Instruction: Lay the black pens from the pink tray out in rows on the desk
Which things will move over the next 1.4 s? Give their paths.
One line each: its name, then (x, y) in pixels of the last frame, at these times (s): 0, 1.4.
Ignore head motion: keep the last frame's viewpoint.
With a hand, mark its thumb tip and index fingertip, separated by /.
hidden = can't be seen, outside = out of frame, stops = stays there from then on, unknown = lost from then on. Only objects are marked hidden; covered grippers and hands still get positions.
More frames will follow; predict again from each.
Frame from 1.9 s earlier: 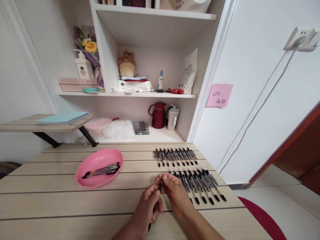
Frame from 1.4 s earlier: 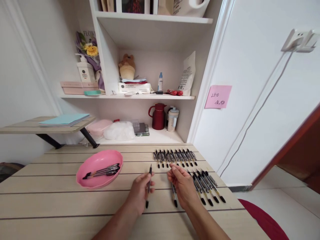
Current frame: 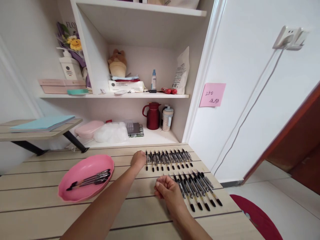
left hand: (146, 155)/(144, 153) (138, 187)/(143, 182)
right hand: (155, 183)/(159, 185) (151, 165)/(151, 167)

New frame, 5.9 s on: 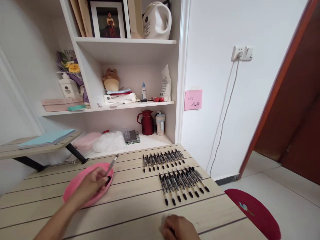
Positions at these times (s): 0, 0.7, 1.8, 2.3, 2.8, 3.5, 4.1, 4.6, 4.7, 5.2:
black pen: (110, 169) (150, 209) (148, 217) (148, 215) (139, 212) (139, 211) (139, 209) (139, 209) (139, 209) (141, 211)
clear pen cap: (115, 159) (154, 191) (154, 191) (165, 180) (160, 179) (156, 182) hidden hidden hidden hidden
left hand: (107, 179)/(106, 179) (152, 209)/(153, 216) (153, 210)/(154, 214) (151, 211)/(156, 203) (144, 201)/(146, 193) (142, 202)/(146, 193) (143, 201)/(146, 192) (143, 201)/(147, 193) (143, 201)/(147, 193) (145, 203)/(149, 198)
right hand: (164, 225)/(166, 235) (151, 196)/(148, 198) (151, 197)/(149, 197) (165, 180)/(162, 176) (164, 183)/(161, 180) (160, 179)/(160, 179) (158, 179)/(161, 177) (159, 180)/(160, 177) (159, 180)/(160, 177) (152, 181)/(153, 190)

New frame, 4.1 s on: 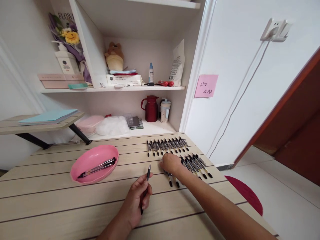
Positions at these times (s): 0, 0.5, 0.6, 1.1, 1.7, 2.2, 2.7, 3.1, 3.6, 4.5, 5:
left hand: (150, 181)/(152, 174) (150, 182)/(153, 175) (149, 182)/(152, 175) (152, 183)/(155, 179) (154, 185)/(157, 184) (154, 184)/(156, 182) stops
right hand: (162, 163)/(165, 161) (163, 164)/(164, 161) (163, 164)/(164, 161) (158, 165)/(159, 172) (156, 167)/(156, 172) (155, 169)/(154, 172) (154, 169)/(154, 172) (164, 157)/(162, 156) (169, 174)/(169, 173) (166, 176)/(167, 178) (167, 178)/(169, 179)

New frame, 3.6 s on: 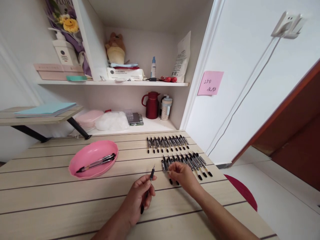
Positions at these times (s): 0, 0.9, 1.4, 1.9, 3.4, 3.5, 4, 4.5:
black pen: (147, 190) (145, 190) (146, 190) (146, 189) (147, 189) (147, 189) (154, 181) (161, 171)
left hand: (152, 181)/(155, 177) (151, 181)/(155, 177) (152, 181)/(155, 178) (151, 181)/(156, 178) (152, 181)/(155, 176) (152, 181)/(154, 176) (155, 173)/(155, 171) (161, 164)/(160, 162)
right hand: (169, 172)/(169, 171) (166, 173)/(166, 175) (167, 175)/(168, 176) (166, 175)/(169, 178) (176, 170)/(178, 176) (181, 170)/(183, 176) (179, 177)/(180, 182) (179, 176)/(180, 181)

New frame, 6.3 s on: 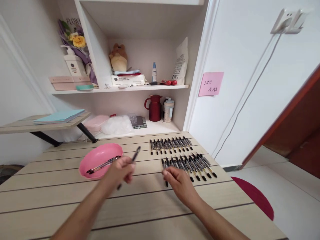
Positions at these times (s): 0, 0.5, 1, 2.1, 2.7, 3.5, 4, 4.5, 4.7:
black pen: (129, 168) (156, 194) (156, 193) (149, 192) (149, 191) (149, 191) (152, 195) stops
clear pen cap: (137, 153) (160, 173) (163, 163) (159, 167) stops
left hand: (134, 166)/(133, 166) (164, 188)/(164, 182) (163, 189)/(164, 190) (154, 181)/(156, 180) (155, 181)/(156, 180) (155, 181)/(156, 180) (158, 185)/(159, 186) stops
right hand: (166, 172)/(164, 178) (159, 169)/(156, 175) (163, 164)/(159, 167) (160, 165)/(159, 162) (163, 162)/(164, 162) (163, 160)/(165, 162) (154, 168)/(156, 174) stops

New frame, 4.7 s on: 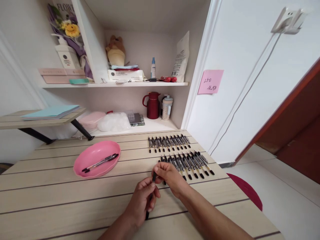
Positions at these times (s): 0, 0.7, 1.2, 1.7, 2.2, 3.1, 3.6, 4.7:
black pen: (150, 194) (150, 192) (146, 190) (146, 190) (146, 190) (148, 180) (156, 167) (159, 170)
left hand: (156, 182)/(158, 185) (156, 183)/(159, 184) (152, 179)/(155, 175) (151, 179)/(155, 176) (152, 179)/(155, 176) (152, 171)/(150, 166) (158, 161)/(154, 158) (156, 163)/(155, 159)
right hand: (155, 167)/(154, 171) (157, 163)/(154, 166) (163, 164)/(162, 164) (168, 177)/(164, 180) (165, 176)/(164, 178) (175, 179)/(174, 184) (175, 178)/(173, 182) (176, 177)/(175, 181)

